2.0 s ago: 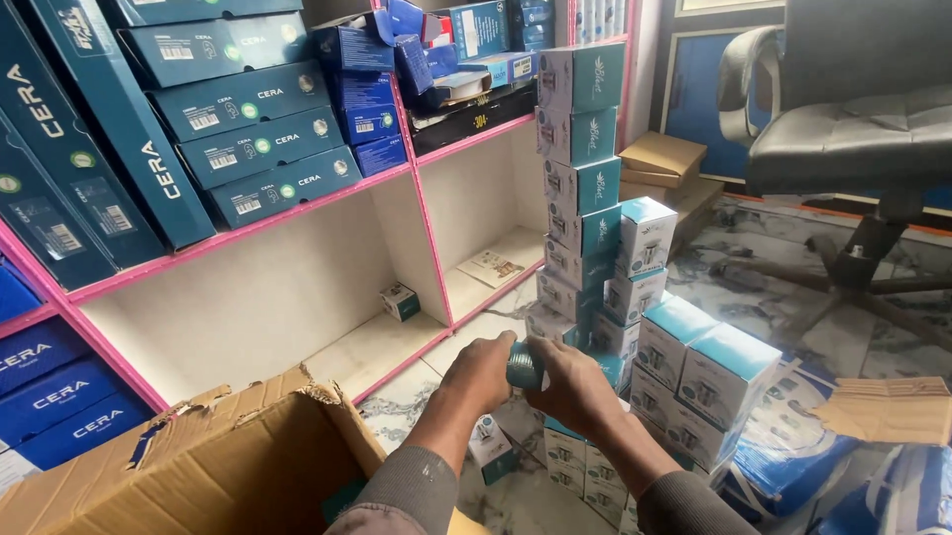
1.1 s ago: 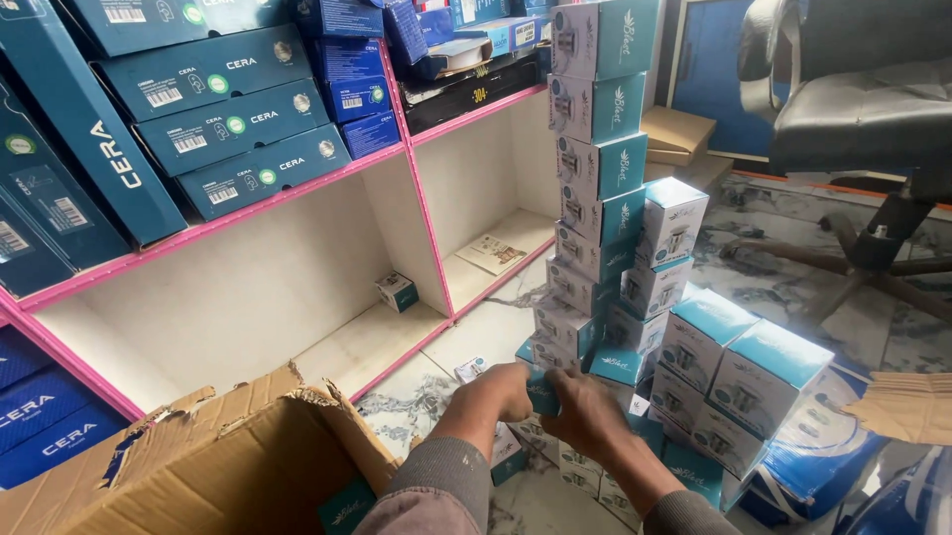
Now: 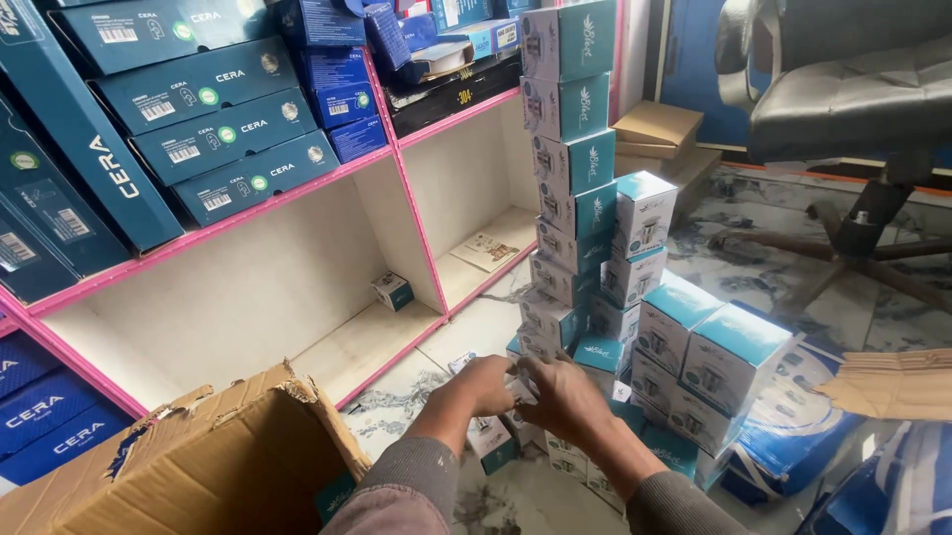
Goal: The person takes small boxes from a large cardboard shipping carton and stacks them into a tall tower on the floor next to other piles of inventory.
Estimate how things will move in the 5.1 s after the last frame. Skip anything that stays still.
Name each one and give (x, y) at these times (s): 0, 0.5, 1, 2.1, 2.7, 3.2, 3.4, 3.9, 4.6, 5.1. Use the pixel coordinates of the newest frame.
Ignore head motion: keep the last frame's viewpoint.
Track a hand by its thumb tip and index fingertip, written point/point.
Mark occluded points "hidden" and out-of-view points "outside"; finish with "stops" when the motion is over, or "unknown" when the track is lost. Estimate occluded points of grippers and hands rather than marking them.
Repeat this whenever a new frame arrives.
left hand: (501, 399)/(518, 370) (494, 383)/(506, 367) (406, 373)/(407, 338) outside outside outside outside outside outside outside
right hand: (527, 399)/(515, 364) (505, 399)/(500, 348) (412, 393)/(403, 329) outside outside outside outside outside outside/(256, 508) outside/(264, 506)

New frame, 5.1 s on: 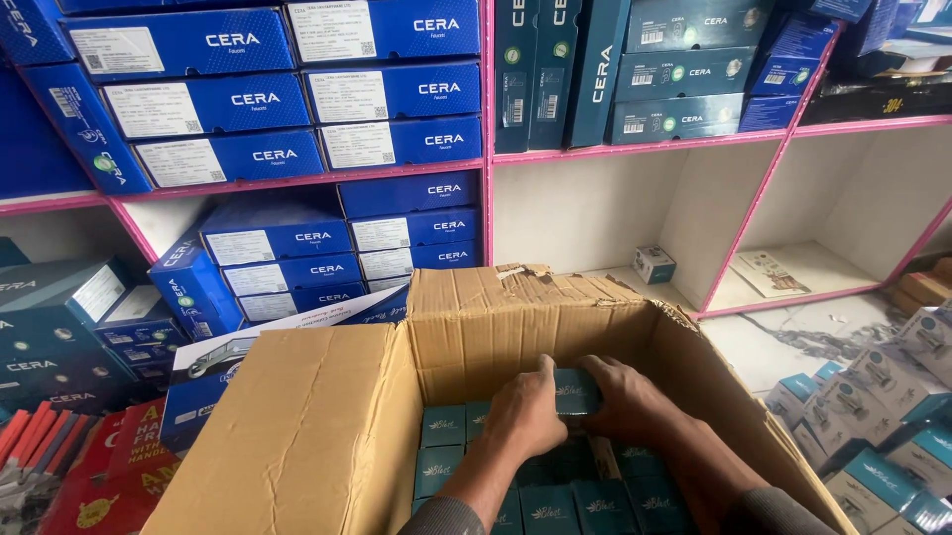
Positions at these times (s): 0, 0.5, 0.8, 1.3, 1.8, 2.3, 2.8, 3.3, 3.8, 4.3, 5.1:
small teal and white box: (574, 394) (610, 349) (670, 310) (834, 303) (923, 369) outside outside (949, 456) (948, 458) (949, 458) (916, 464)
left hand: (559, 425)/(552, 377) (618, 383)/(599, 326) (672, 345)/(658, 275) (812, 338)/(825, 267) (907, 401)/(916, 331) outside (931, 451)/outside (915, 452)/(941, 420) (910, 457)/(934, 432) (913, 465)/(939, 430) (925, 434)/(950, 392)
right hand: (579, 425)/(573, 376) (615, 379)/(616, 315) (675, 346)/(680, 270) (823, 345)/(853, 270) (908, 413)/(944, 344) outside (941, 486)/outside (911, 475)/(947, 445) (916, 469)/(950, 446) (920, 471)/outside (918, 435)/outside

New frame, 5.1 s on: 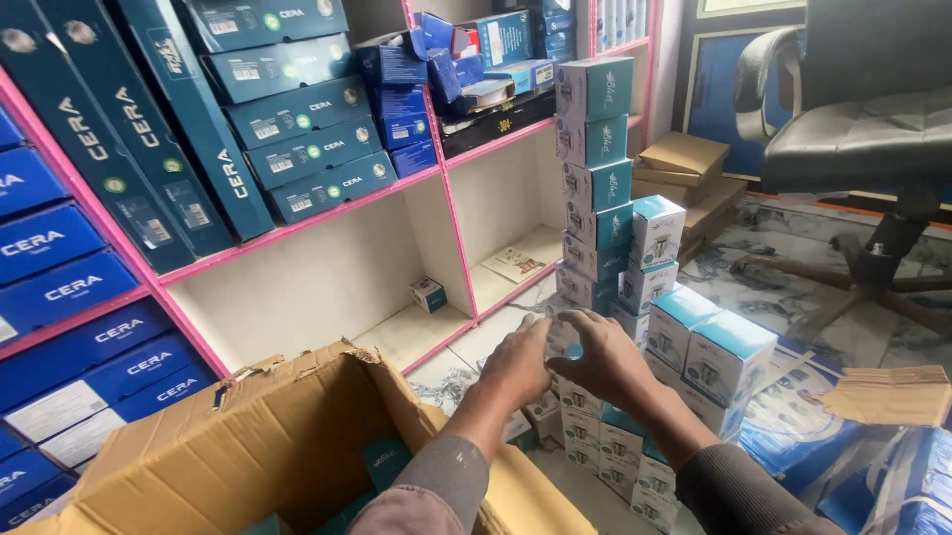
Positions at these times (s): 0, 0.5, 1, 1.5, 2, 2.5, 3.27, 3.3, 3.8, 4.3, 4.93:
small teal and white box: hidden hidden hidden hidden hidden hidden outside outside outside outside (320, 495)
left hand: (538, 367)/(549, 327) (423, 355)/(430, 304) (292, 427)/(302, 366) outside/(294, 468) outside/(329, 506) outside outside outside outside outside (334, 528)/(310, 475)
right hand: (551, 365)/(558, 314) (445, 347)/(446, 292) (314, 415)/(305, 360) (340, 506)/(341, 480) outside/(349, 510) outside outside outside outside outside (348, 512)/(345, 472)

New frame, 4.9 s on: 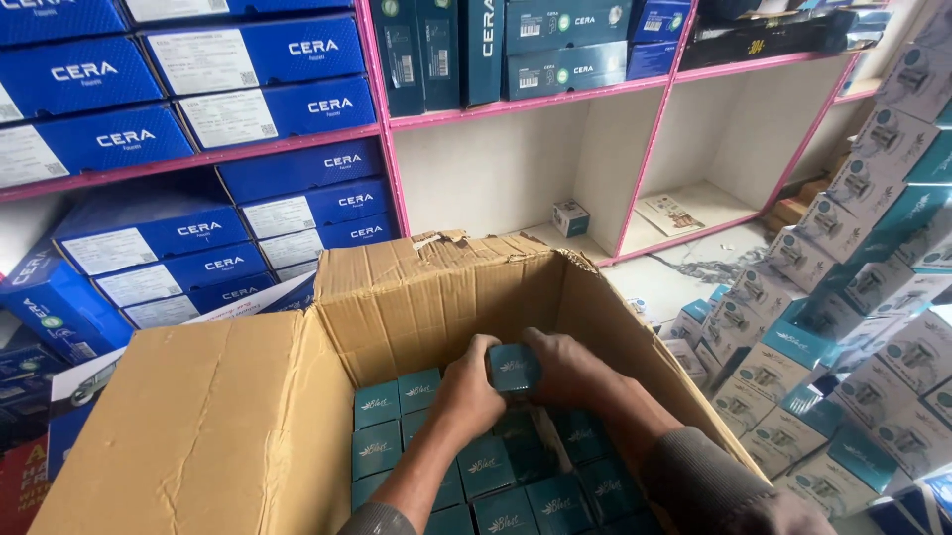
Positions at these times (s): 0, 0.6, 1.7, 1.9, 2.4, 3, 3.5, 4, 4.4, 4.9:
small teal and white box: (512, 369) (546, 279) (888, 290) (895, 321) (871, 364) (840, 377) (854, 374) (833, 397) stops
left hand: (523, 401)/(501, 347) (537, 307)/(536, 244) (854, 316)/(884, 251) (866, 345)/(893, 283) (859, 386)/(878, 335) (824, 388)/(835, 355) (835, 379)/(849, 344) (826, 347)/(831, 305) (721, 310)/(735, 260) (594, 309)/(611, 252)
right hand: (519, 390)/(521, 356) (542, 322)/(553, 241) (883, 335)/(914, 264) (886, 355)/(915, 296) (860, 403)/(892, 353) (836, 403)/(854, 365) (863, 401)/(874, 364) (844, 362)/(845, 308) (739, 314)/(734, 256) (609, 310)/(600, 262)

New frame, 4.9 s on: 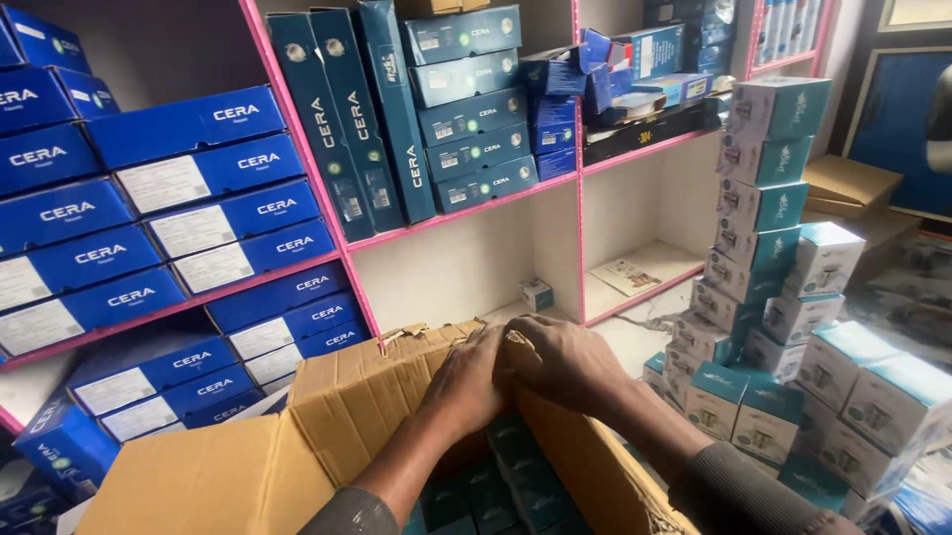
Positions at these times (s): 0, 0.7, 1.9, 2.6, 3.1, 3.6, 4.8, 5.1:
small teal and white box: hidden hidden outside (456, 533) (456, 526) (448, 456) (606, 309) (705, 317)
left hand: (508, 374)/(517, 324) (436, 459)/(434, 408) outside outside/(433, 534) outside/(432, 529) (435, 483)/(427, 448) (589, 336)/(590, 277) (680, 346)/(686, 284)
right hand: (519, 373)/(509, 334) (438, 453)/(440, 428) outside outside/(456, 522) outside/(470, 511) (473, 477)/(467, 439) (616, 331)/(618, 272) (714, 350)/(715, 285)

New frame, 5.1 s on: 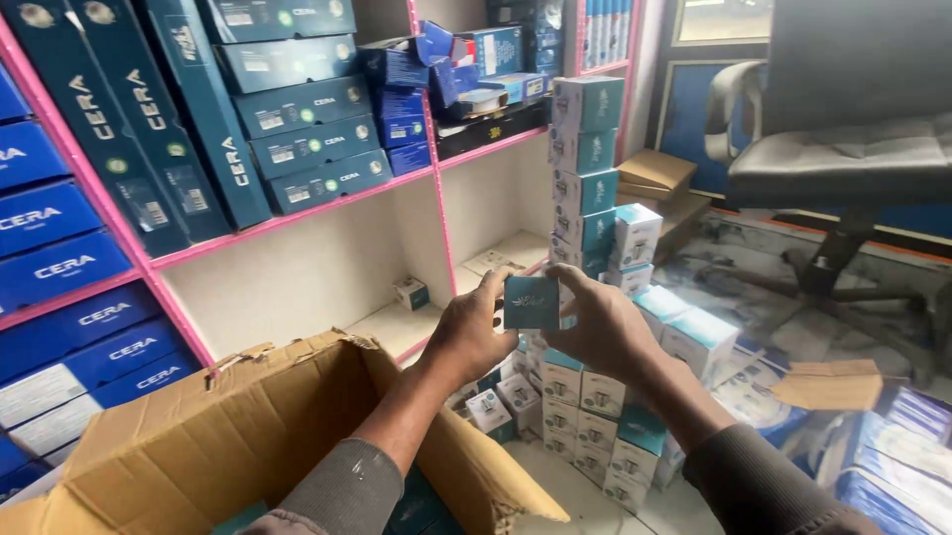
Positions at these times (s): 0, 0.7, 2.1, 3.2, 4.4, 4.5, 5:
small teal and white box: (531, 303) (642, 359) (645, 395) (642, 422) (642, 422) (642, 422) hidden
left hand: (514, 334)/(516, 273) (631, 391)/(634, 329) (617, 406)/(633, 387) (572, 354)/(580, 331) (269, 473)/(269, 437) (259, 475)/(265, 444) (223, 527)/(227, 505)
right hand: (547, 332)/(544, 271) (654, 389)/(659, 346) (659, 430)/(653, 395) (591, 360)/(594, 325) (266, 498)/(260, 471) (267, 504)/(256, 464) (252, 514)/(237, 495)

